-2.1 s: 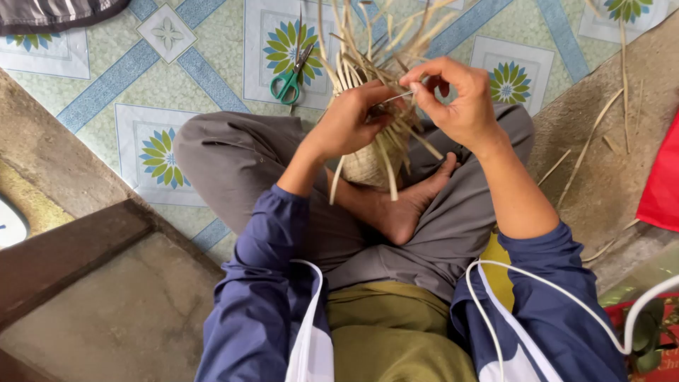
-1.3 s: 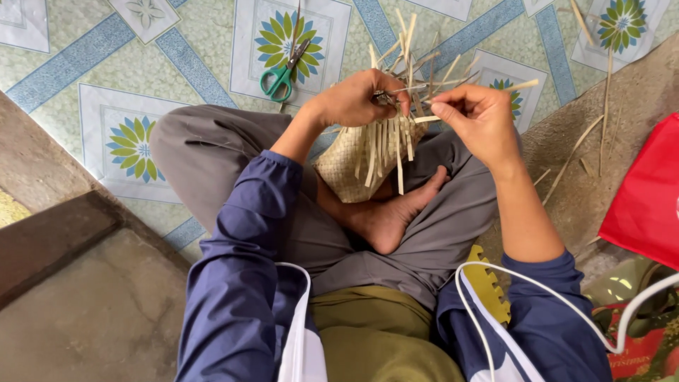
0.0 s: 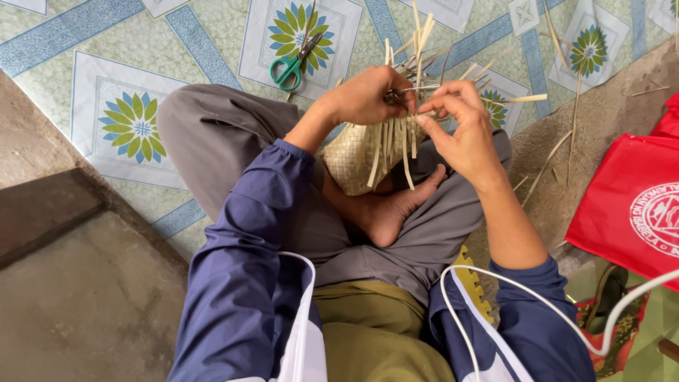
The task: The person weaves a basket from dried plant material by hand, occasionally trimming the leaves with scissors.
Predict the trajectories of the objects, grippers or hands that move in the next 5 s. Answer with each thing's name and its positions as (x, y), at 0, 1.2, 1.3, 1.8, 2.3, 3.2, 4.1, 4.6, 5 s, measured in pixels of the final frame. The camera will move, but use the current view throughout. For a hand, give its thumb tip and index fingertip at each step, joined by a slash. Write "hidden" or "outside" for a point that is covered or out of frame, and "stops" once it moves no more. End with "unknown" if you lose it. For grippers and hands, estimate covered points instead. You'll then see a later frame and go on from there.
thin metal weaving tool with pink handle: (408, 90) (394, 110) (394, 106) (393, 98) (383, 109) (361, 102) (362, 102) (371, 99) (378, 97)
left hand: (407, 114)/(411, 116) (402, 119)/(393, 109) (403, 117)/(394, 108) (395, 113)/(385, 112) (379, 120)/(367, 123) (358, 110)/(348, 110) (357, 109)/(348, 106) (407, 114)/(390, 112) (400, 109)/(388, 112)
right hand: (420, 117)/(422, 111) (412, 105)/(415, 94) (414, 105)/(413, 98) (414, 106)/(416, 101) (407, 113)/(418, 112) (406, 113)/(411, 100) (408, 112)/(410, 103) (418, 110)/(428, 114) (404, 133)/(407, 142)

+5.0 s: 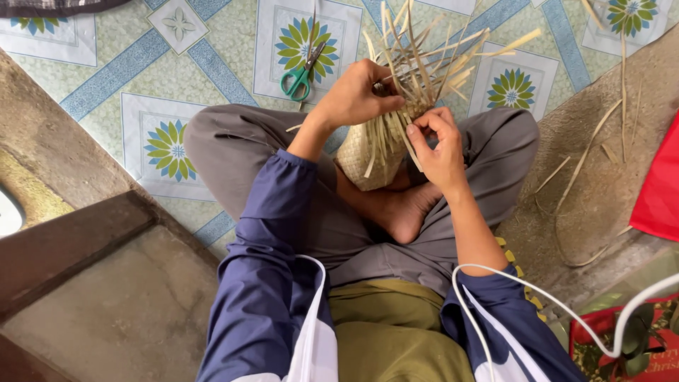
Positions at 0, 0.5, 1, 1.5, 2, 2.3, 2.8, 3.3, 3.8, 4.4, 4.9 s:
green-handled scissors: (303, 74) (303, 74) (303, 74) (303, 74) (303, 74) (308, 65) (325, 61) (369, 69) (372, 58) (379, 65) (389, 60)
left hand: (403, 102)/(390, 106) (406, 108)/(387, 108) (385, 109)/(380, 107) (384, 107)/(378, 106) (385, 85)/(370, 73) (292, 81)/(293, 73) (328, 82)/(325, 78) (382, 82)/(376, 55) (384, 63)/(388, 42) (391, 78)/(394, 80) (396, 82)/(400, 71)
right hand: (411, 126)/(416, 134) (424, 108)/(415, 101) (416, 105)/(413, 115) (414, 109)/(414, 112) (411, 102)/(411, 105) (417, 99)/(416, 95) (415, 93)/(415, 88) (405, 88)/(403, 87) (395, 87)/(395, 90) (392, 73)/(389, 79) (406, 23)/(404, 20)

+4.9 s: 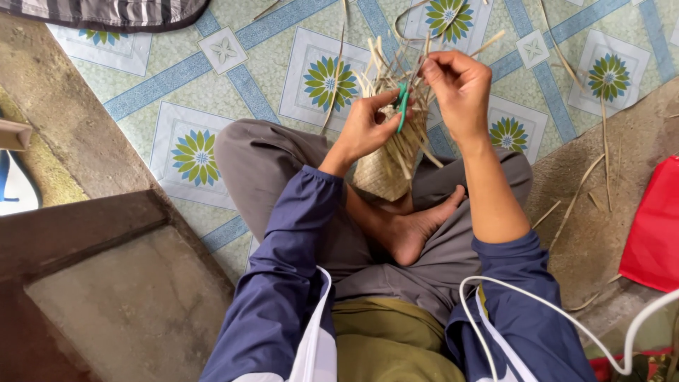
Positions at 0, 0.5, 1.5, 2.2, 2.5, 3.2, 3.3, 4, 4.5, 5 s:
woven straw basket: (389, 146) (388, 141) (416, 146) (461, 229) (464, 253) (453, 259) (449, 258) (441, 251) (437, 248) (430, 248)
green-handled scissors: (405, 93) (402, 87) (327, 101) stops
thin metal weaving tool with pink handle: hidden hidden hidden (483, 196) (497, 250) (468, 249) (465, 248) (464, 244) (459, 244) (454, 246)
left hand: (410, 111)/(413, 104) (406, 102)/(411, 96) (433, 114)/(438, 97) (496, 228)/(507, 215) (502, 257)/(509, 253) (470, 255)/(473, 255) (468, 252)/(473, 254) (468, 250)/(472, 250) (463, 248)/(468, 251) (445, 244)/(465, 250)
right hand: (423, 64)/(421, 62) (418, 70)/(417, 67) (477, 98)/(477, 98) (522, 235)/(516, 221) (512, 268)/(517, 262) (489, 274)/(494, 276) (484, 271)/(489, 273) (478, 266)/(483, 267) (480, 262)/(483, 264) (471, 265)/(475, 261)

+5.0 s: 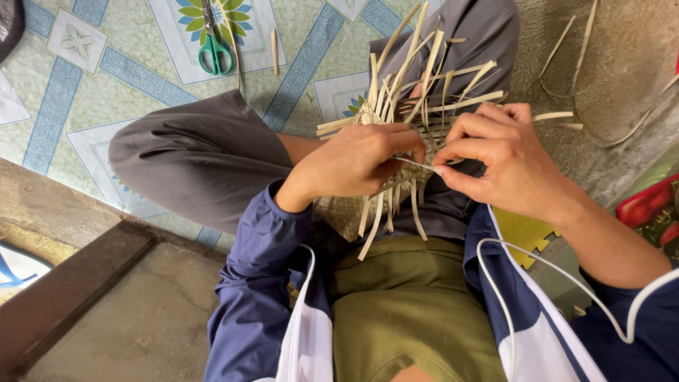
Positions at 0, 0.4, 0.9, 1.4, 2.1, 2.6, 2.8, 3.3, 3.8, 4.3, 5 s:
thin metal weaving tool with pink handle: (403, 160) (401, 160) (397, 159) (403, 174) (396, 177) (387, 177) (388, 175) (380, 190) (381, 193) (364, 189) (335, 189)
left hand: (392, 163)/(418, 160) (403, 168)/(414, 164) (399, 165)/(411, 161) (391, 171)/(407, 161) (380, 170)/(403, 165) (380, 170)/(400, 164) (384, 171)/(402, 165) (390, 183)/(363, 179) (395, 186)/(381, 194) (383, 187)/(377, 197) (343, 193)/(335, 196)
right hand: (435, 170)/(439, 165) (434, 168)/(436, 165) (421, 173)/(423, 163) (413, 169)/(420, 164) (411, 171)/(417, 168) (411, 179)/(419, 166) (415, 174)/(424, 159) (399, 169)/(409, 164) (413, 188)/(430, 154) (394, 193)/(394, 161) (398, 178)/(403, 173)

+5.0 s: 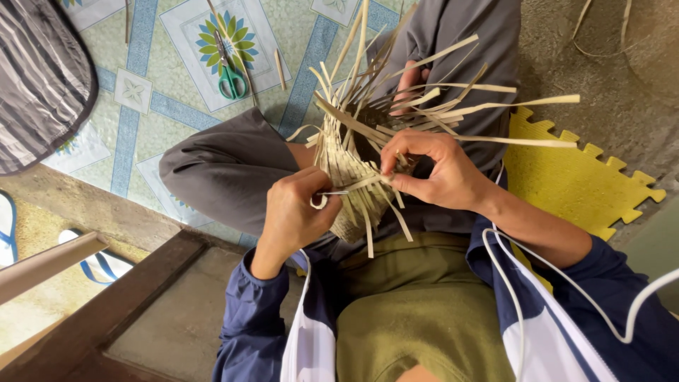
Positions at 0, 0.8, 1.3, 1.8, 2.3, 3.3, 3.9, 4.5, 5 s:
woven straw basket: (359, 176) (354, 175) (347, 177) (339, 177) (350, 173) (346, 172) (350, 175) (352, 169) (372, 160)
thin metal weaving tool with pink handle: (327, 193) (285, 181) (266, 185) hidden hidden (273, 206) (285, 187) (294, 170) (308, 169)
left hand: (336, 196)/(327, 200) (292, 185)/(288, 197) (283, 177)/(281, 191) (297, 228)/(292, 241) (327, 169)/(320, 166) (323, 178)/(335, 177) (349, 164)/(349, 163) (357, 156)/(361, 154) (373, 154)/(375, 146)
right hand: (380, 179)/(382, 174) (387, 169)/(389, 165) (381, 160)/(385, 163) (382, 145)/(377, 154) (383, 148)/(388, 149) (375, 154)/(382, 158) (375, 131)/(379, 96) (411, 92)/(381, 76) (421, 150)/(421, 140)

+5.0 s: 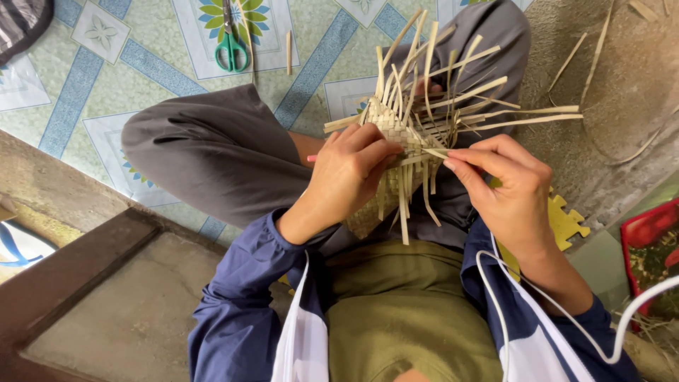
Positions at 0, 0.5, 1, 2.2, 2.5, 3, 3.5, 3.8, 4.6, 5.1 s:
woven straw basket: (395, 161) (402, 158) (399, 153) (378, 159) (381, 161) (392, 157) (396, 154) (400, 155) (400, 158) (392, 155)
green-handled scissors: (230, 39) (230, 39) (230, 39) (228, 29) (229, 28) (249, 65) (392, 106) (425, 116) (452, 153) (284, 57)
thin metal weaving tool with pink handle: (324, 159) (347, 152) (341, 141) (224, 95) hidden hidden hidden hidden hidden hidden
left hand: (394, 155)/(398, 148) (415, 152)/(427, 146) (408, 143)/(428, 141) (243, 47)/(240, 46) (225, 53)/(221, 41) (246, 73)/(241, 65) (384, 107)/(380, 85) (380, 150)/(394, 98) (404, 168)/(430, 137) (284, 76)/(265, 58)
right hand: (448, 159)/(451, 150) (471, 160)/(473, 159) (466, 157)/(470, 156) (460, 141)/(462, 144) (482, 134)/(482, 133) (489, 128)/(488, 126) (480, 126)/(483, 108) (488, 120)/(485, 109) (471, 136)/(472, 124) (487, 134)/(488, 124)

